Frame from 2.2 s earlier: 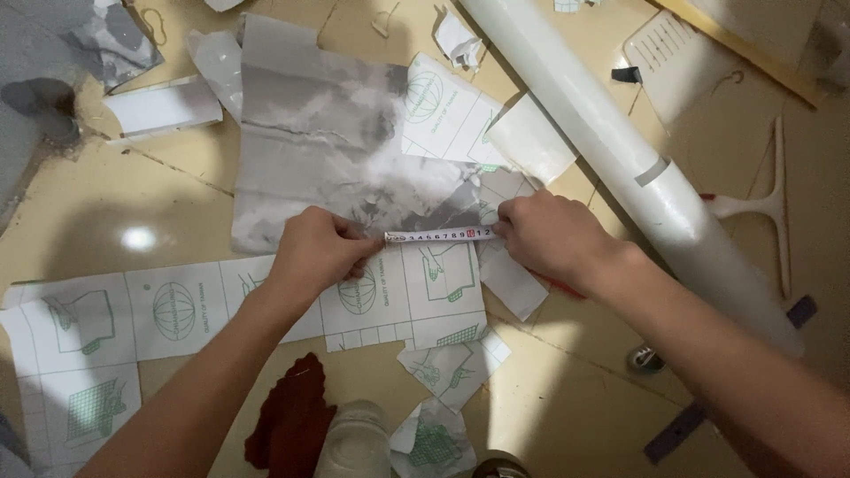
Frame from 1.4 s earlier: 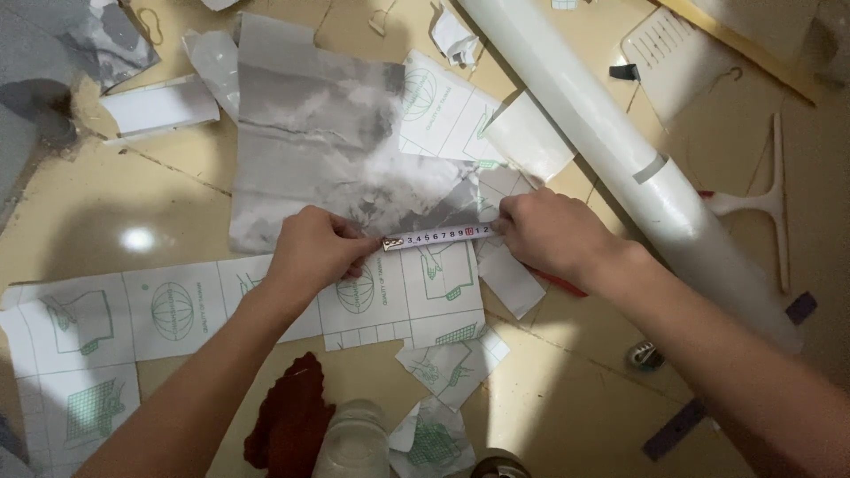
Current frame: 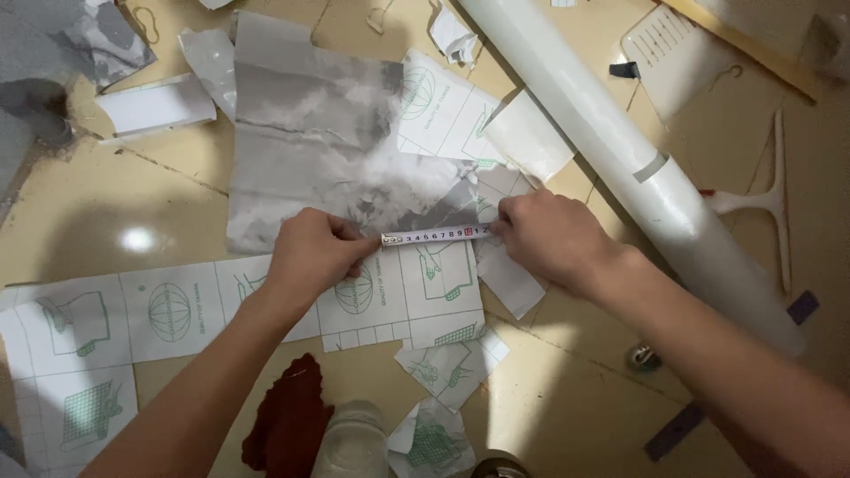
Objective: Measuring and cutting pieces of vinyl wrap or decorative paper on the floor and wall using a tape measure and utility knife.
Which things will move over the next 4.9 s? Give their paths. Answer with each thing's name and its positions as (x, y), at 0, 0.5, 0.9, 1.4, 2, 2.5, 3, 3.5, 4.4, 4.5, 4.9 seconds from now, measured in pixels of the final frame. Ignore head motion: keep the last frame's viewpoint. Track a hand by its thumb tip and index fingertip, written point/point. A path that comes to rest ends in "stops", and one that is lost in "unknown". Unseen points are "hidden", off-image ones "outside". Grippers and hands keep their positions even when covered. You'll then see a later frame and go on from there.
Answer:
yellow tape measure: (449, 234) (448, 233) (448, 234) (449, 235) (449, 247) (407, 313) (395, 311) (394, 313) (419, 314) (402, 314) (392, 310)
right hand: (504, 227)/(509, 229) (505, 225)/(507, 227) (506, 227)/(506, 228) (505, 228)/(506, 227) (507, 257)/(515, 269) (424, 358)/(427, 372) (407, 352)/(409, 371) (406, 353)/(406, 372) (436, 363)/(434, 374) (414, 357)/(414, 366) (404, 354)/(405, 368)

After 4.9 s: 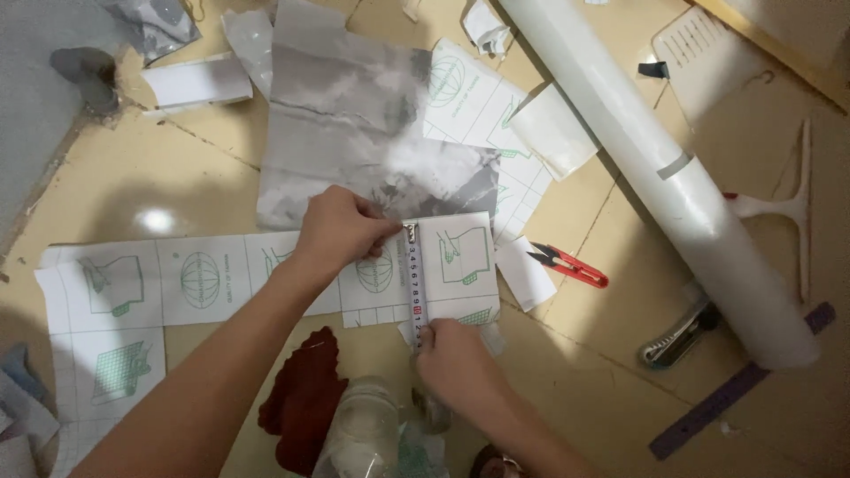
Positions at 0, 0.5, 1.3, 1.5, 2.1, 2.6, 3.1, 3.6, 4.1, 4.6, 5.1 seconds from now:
yellow tape measure: (417, 295) (418, 297) (417, 297) (416, 296) (417, 298) (417, 296) (419, 301) (511, 364) (627, 300) (604, 346) (601, 354)
left hand: (394, 232)/(385, 242) (395, 230)/(384, 243) (395, 230)/(387, 239) (395, 231)/(385, 241) (396, 231)/(386, 242) (400, 306)/(390, 305) stops
right hand: (427, 337)/(427, 352) (428, 332)/(427, 345) (429, 343)/(426, 349) (428, 338)/(426, 353) (427, 341)/(426, 349) (429, 341)/(430, 351) (430, 343)/(430, 352) (513, 325)/(501, 333) (637, 318)/(632, 327) (636, 317)/(635, 336) (581, 290)/(597, 336)

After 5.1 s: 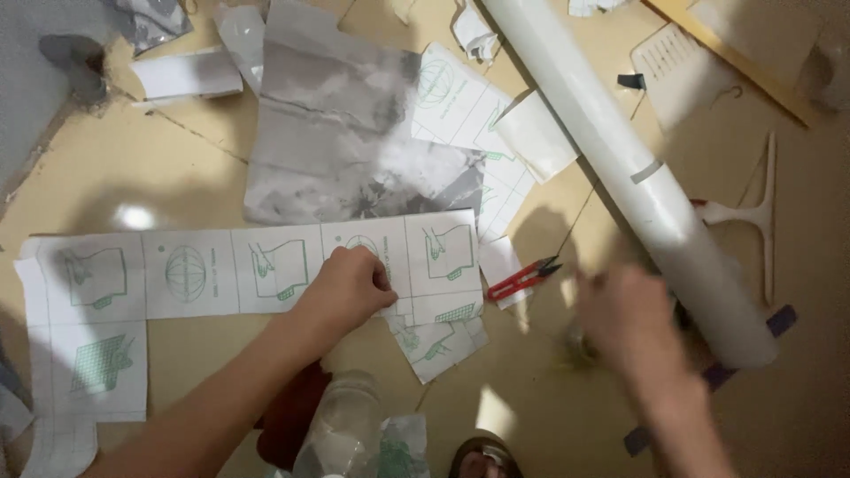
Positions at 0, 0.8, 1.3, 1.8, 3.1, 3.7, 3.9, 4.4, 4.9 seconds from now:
long vinyl strip with green-printed white backing: (235, 271) (235, 271) (235, 271) (240, 283) (302, 342) (345, 375) (347, 375) (344, 375) (339, 372)
red thread snips: (522, 279) (424, 370) (402, 357) (421, 353) (438, 357) (468, 357) stops
left hand: (392, 296)/(385, 295) (385, 302)/(381, 295) (388, 293)/(382, 229) (391, 299)/(397, 233) (391, 302)/(390, 275) (420, 337)/(414, 313) (421, 335)/(415, 309) (422, 334)/(412, 306) (418, 328)/(419, 302)
right hand: (562, 279)/(577, 323) (423, 403)/(422, 373) (417, 380)/(406, 381) (428, 376)/(411, 383) (458, 378)/(438, 380) (487, 371)/(461, 387) (491, 366)/(466, 386) (489, 366)/(466, 404) (491, 367)/(468, 402)

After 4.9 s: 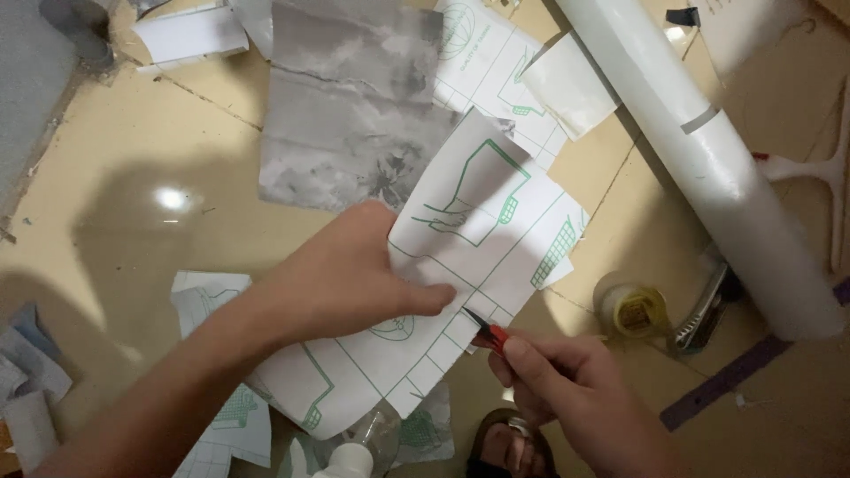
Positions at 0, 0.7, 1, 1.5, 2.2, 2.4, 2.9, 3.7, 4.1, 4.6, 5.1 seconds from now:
long vinyl strip with green-printed white backing: (352, 348) (345, 349) (345, 348) (347, 351) (347, 345) (346, 342) (353, 341) (356, 348) (355, 345) (329, 305) (292, 231)
red thread snips: (494, 336) (492, 342) (491, 342) (494, 344) (495, 333) (494, 332) (500, 326) (505, 329) (504, 327) (569, 313) (516, 298)
left hand: (437, 305)/(438, 276) (432, 311)/(434, 282) (432, 312)/(439, 281) (435, 316)/(439, 285) (433, 308)/(445, 276) (434, 309)/(448, 272) (435, 306)/(449, 267) (417, 283)/(427, 290) (419, 285)/(428, 293) (393, 277)/(419, 221) (377, 234)/(386, 215)
right hand: (515, 346)/(489, 381) (512, 351)/(485, 378) (514, 353)/(490, 386) (513, 355)/(494, 391) (507, 341)/(488, 386) (506, 342)/(490, 383) (508, 339)/(487, 381) (508, 340)/(496, 384) (507, 339)/(497, 383) (541, 328)/(541, 314) (517, 336)/(522, 300)

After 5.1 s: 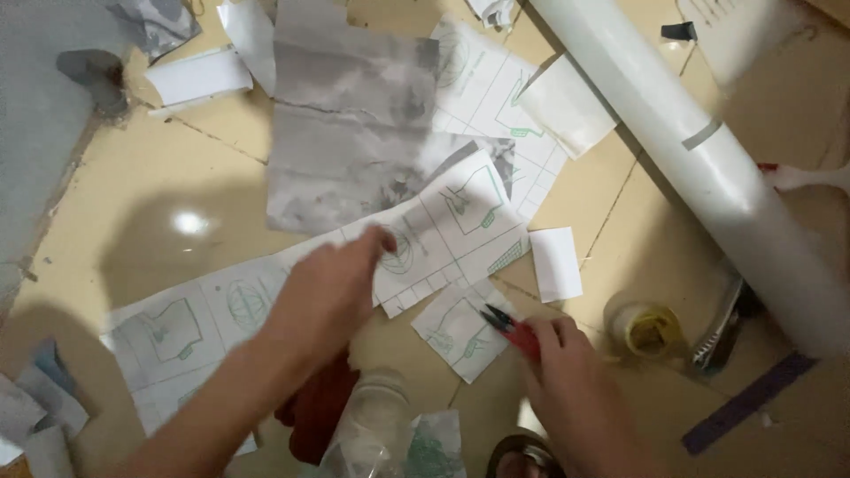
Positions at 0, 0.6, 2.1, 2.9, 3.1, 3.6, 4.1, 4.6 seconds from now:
yellow tape measure: (648, 331) hidden (421, 311) (420, 307) (439, 314) (413, 299) (403, 298) (400, 302)
long vinyl strip with green-printed white backing: (295, 272) (286, 278) (237, 272) (237, 272) (237, 272) (230, 289) stops
red thread snips: (515, 333) (501, 358) stops
left hand: (378, 271)/(386, 251) (334, 317)/(389, 278) (400, 301)/(399, 296) (392, 212)/(393, 215) (381, 280)/(396, 235) (383, 306)/(382, 234) stops
right hand: (523, 366)/(526, 328) (599, 335)/(612, 303) (388, 331)/(424, 269) (442, 376)/(435, 381) (450, 375)/(446, 387) (433, 358)/(429, 363) (426, 348)/(424, 360) (420, 351)/(420, 362)

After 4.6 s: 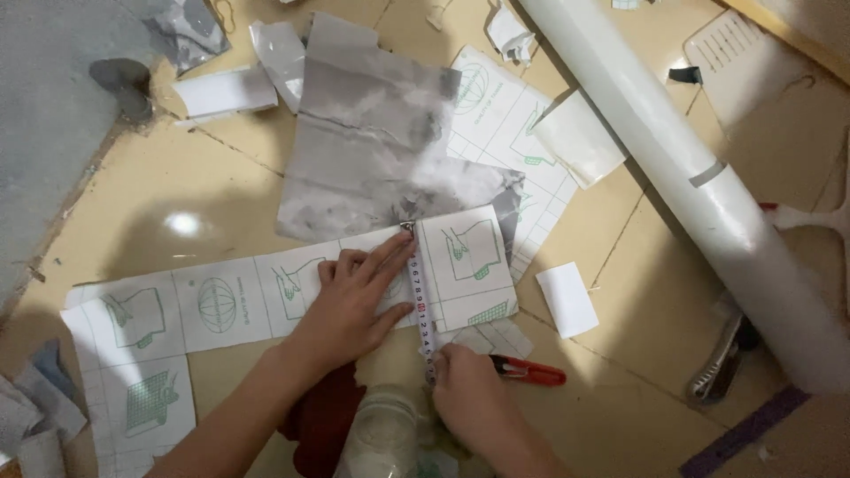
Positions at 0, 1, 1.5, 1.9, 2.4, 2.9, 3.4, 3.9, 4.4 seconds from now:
yellow tape measure: (424, 312) (425, 311) (425, 312) (426, 311) (427, 312) (426, 308) (426, 308) (449, 313) hidden
right hand: (442, 362)/(440, 373) (444, 356)/(442, 376) (446, 360)/(443, 373) (449, 364)/(446, 377) (450, 375)/(445, 377) (448, 355)/(448, 372) (446, 354)/(448, 375) (478, 365)/(472, 372) (656, 352)/(698, 358)

